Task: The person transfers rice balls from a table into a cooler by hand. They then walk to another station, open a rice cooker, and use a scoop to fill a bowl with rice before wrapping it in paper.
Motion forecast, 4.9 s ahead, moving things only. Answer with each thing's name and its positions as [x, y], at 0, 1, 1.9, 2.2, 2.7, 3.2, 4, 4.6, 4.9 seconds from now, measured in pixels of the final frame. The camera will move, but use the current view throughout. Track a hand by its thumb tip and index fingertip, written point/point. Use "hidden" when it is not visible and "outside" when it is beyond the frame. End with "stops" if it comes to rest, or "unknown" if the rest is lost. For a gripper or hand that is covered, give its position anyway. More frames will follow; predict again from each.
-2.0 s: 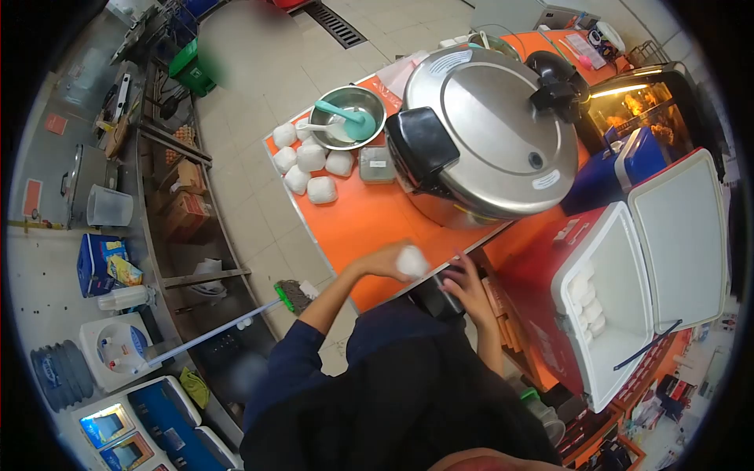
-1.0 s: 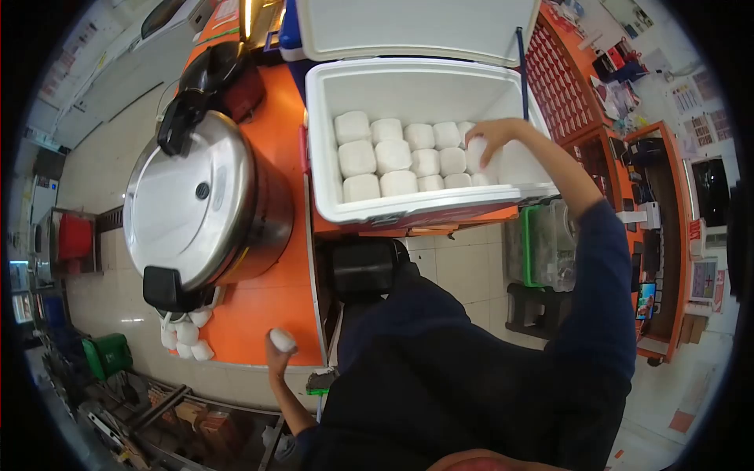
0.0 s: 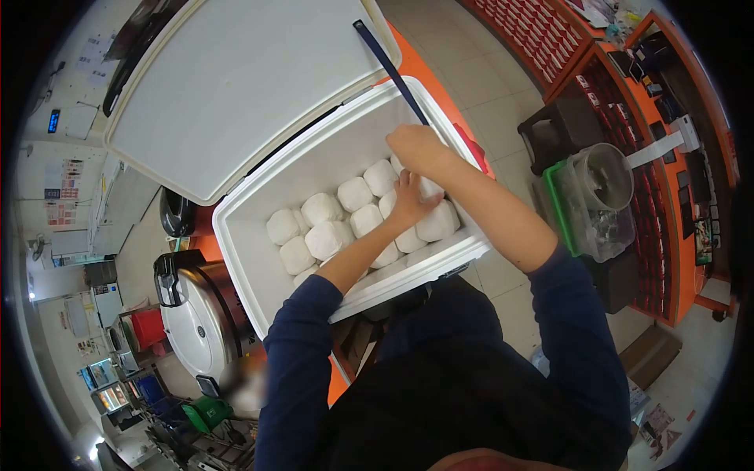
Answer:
white wrapped rice ball: [258, 379] [258, 379] [258, 379] [258, 376] [282, 391] [277, 342] hidden hidden [400, 165]
white wrapped rice ball: hidden hidden [241, 410] [263, 410] [277, 399] [293, 384] [302, 357] [357, 210] [397, 253]
white wrapped rice ball: hidden hidden [259, 415] [283, 412] [301, 404] [323, 394] stops
left hand: [438, 201]/[419, 162] [411, 246]/[410, 216] [265, 392]/[245, 394] [290, 393]/[275, 391] [326, 384]/[307, 379] [312, 378]/[295, 368] [316, 322]/[273, 251] [270, 360]/[252, 362] [320, 384]/[310, 386]
right hand: [408, 151]/[406, 148] [423, 189]/[404, 166] [275, 411]/[267, 406] [264, 391]/[256, 389] [292, 400]/[276, 398] [290, 377]/[253, 357] [391, 158]/[391, 149] [385, 208]/[356, 191] [421, 240]/[410, 238]

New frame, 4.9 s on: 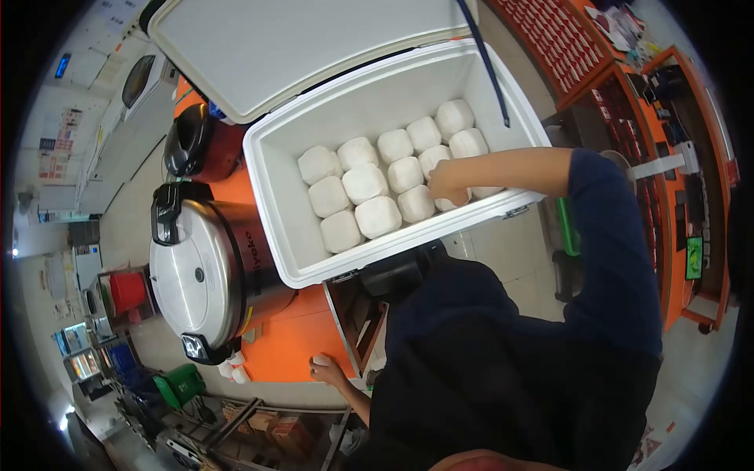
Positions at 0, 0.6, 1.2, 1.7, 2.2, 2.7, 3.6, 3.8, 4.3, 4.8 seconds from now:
white wrapped rice ball: [320, 363] [322, 347] [416, 146] hidden hidden hidden hidden hidden [437, 159] [437, 159]
white wrapped rice ball: hidden hidden hidden hidden hidden hidden [307, 347] [320, 347] [348, 155] [422, 132]
white wrapped rice ball: hidden hidden hidden hidden hidden [244, 374] [303, 359] [307, 359] [315, 349] [323, 285]
white wrapped rice ball: hidden hidden hidden hidden [221, 374] [228, 367] [283, 350] stops
white wrapped rice ball: [230, 364] [230, 364] [230, 364] [230, 364] [230, 364] [239, 354] [294, 326] stops
left hand: [321, 354]/[309, 356] [334, 350]/[308, 336] [355, 262]/[306, 250] [272, 388]/[266, 384] [239, 363]/[216, 368] [241, 361]/[222, 358] [303, 357]/[292, 366] [313, 360]/[292, 361] [322, 352]/[309, 339] [359, 308]/[320, 244]
right hand: [461, 197]/[446, 196] [438, 190]/[416, 185] [433, 152]/[404, 149] [445, 167]/[426, 164] [256, 304]/[246, 297] [252, 363]/[246, 353] [323, 361]/[299, 354] [333, 358]/[311, 348] [344, 190]/[338, 155] [411, 132]/[407, 129]

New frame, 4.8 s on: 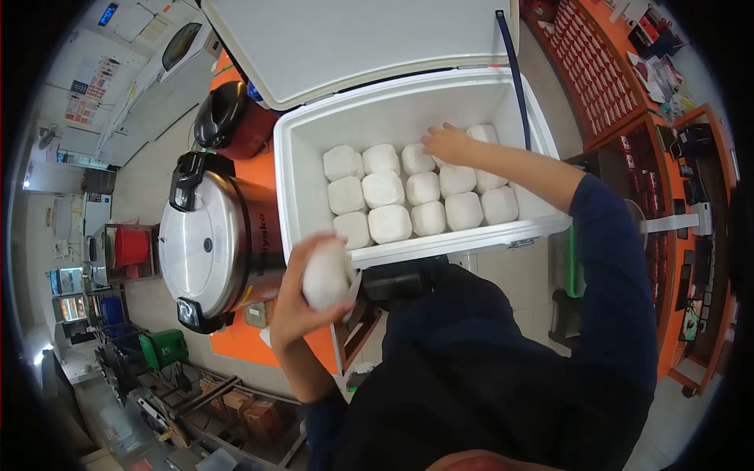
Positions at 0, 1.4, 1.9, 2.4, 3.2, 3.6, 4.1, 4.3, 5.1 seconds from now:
white wrapped rice ball: [326, 277] [425, 217] [427, 216] [430, 216] [430, 216] [430, 216] [430, 216] [430, 216] hidden
white wrapped rice ball: [273, 334] [273, 334] [277, 333] [297, 346] [314, 297] [412, 152] [417, 153] [418, 152] hidden
white wrapped rice ball: [289, 313] [289, 313] [289, 313] [301, 341] [423, 190] [426, 183] [426, 183] [426, 183] hidden
red cooler lid with white underside: [359, 41] [359, 41] [359, 41] [359, 41] [359, 41] [359, 41] [359, 41] [367, 69] [390, 169]
left hand: [355, 305]/[331, 238] [238, 340]/[238, 329] [285, 344]/[269, 327] [306, 350]/[283, 337] [322, 334]/[319, 262] [412, 171]/[418, 128] [453, 179]/[441, 146] unknown
right hand: [437, 148]/[433, 145] [434, 225]/[413, 221] [277, 332]/[270, 329] [310, 348]/[291, 342] [433, 192]/[406, 187] [454, 121]/[436, 114] [454, 10]/outside unknown

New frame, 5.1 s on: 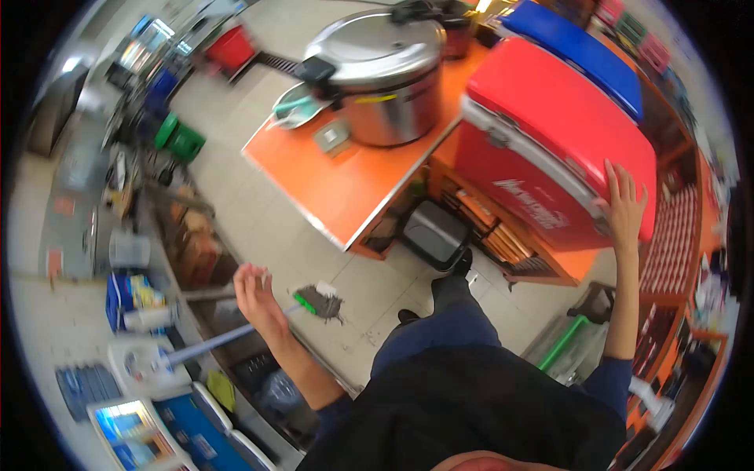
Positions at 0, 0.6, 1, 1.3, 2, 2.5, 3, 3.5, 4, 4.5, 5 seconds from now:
red cooler lid with white underside: [565, 118] [598, 110] [598, 110] [598, 110] [598, 110] [598, 110] [598, 110] hidden hidden hidden hidden
printed wrapping paper sheet: hidden hidden hidden hidden hidden [403, 57] [403, 57] [403, 57] [403, 57] [405, 60] [408, 15]
left hand: [246, 277]/[245, 267] [163, 460]/[168, 466] unknown
right hand: [597, 197]/[609, 162] [225, 414]/[212, 403] [146, 388]/[144, 384] [113, 341]/[113, 339] [166, 138]/[160, 145] [186, 75]/[180, 79] [219, 26]/[212, 29] outside outside [357, 36]/[359, 38] [376, 15]/[382, 18]

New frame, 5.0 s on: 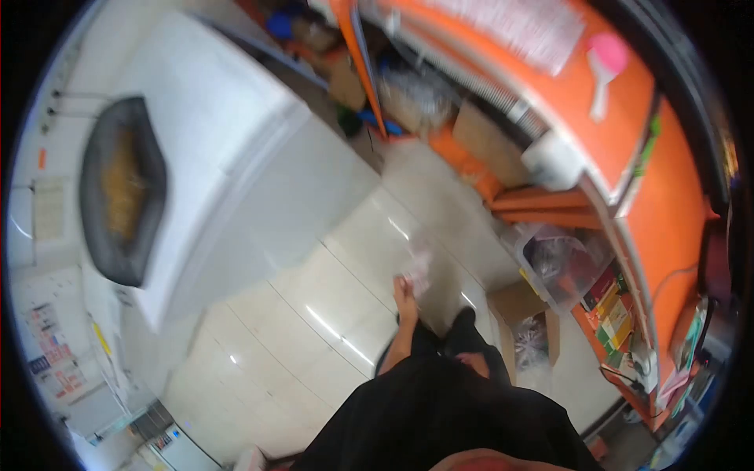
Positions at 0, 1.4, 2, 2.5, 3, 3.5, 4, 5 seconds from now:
printed wrapping paper sheet: [416, 271] [509, 8] [514, 0] [510, 9] stops
small pink bowl: [608, 53] [608, 53] [608, 53] [608, 50] [601, 3] outside outside outside
right hand: [461, 368]/[470, 351] [552, 13]/[562, 12] outside [603, 28]/[620, 11] unknown

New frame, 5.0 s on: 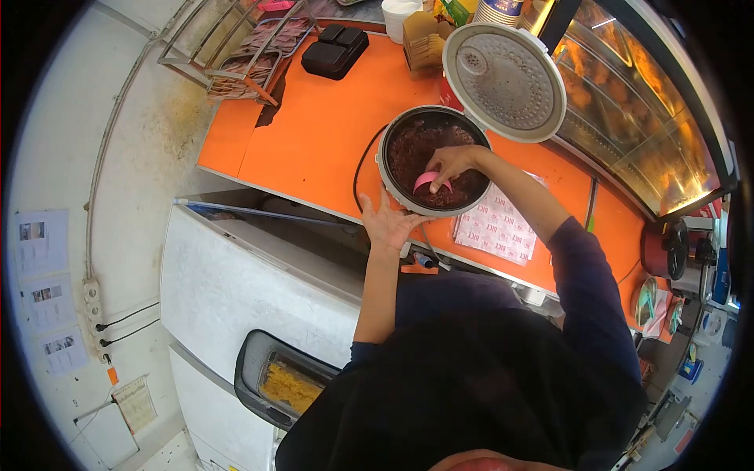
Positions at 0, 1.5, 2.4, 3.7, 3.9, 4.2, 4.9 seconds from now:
small pink bowl: [430, 181] [438, 149] [429, 158] [436, 169] stops
white rice paddle: [559, 229] [559, 229] [457, 165] [453, 156] [449, 171] [453, 168] [450, 175]
right hand: [433, 194]/[432, 183] [531, 178]/[519, 174] [476, 190]/[467, 170] [482, 178]/[467, 166] [476, 186]/[462, 171] [473, 190]/[472, 184] [476, 191]/[470, 175]

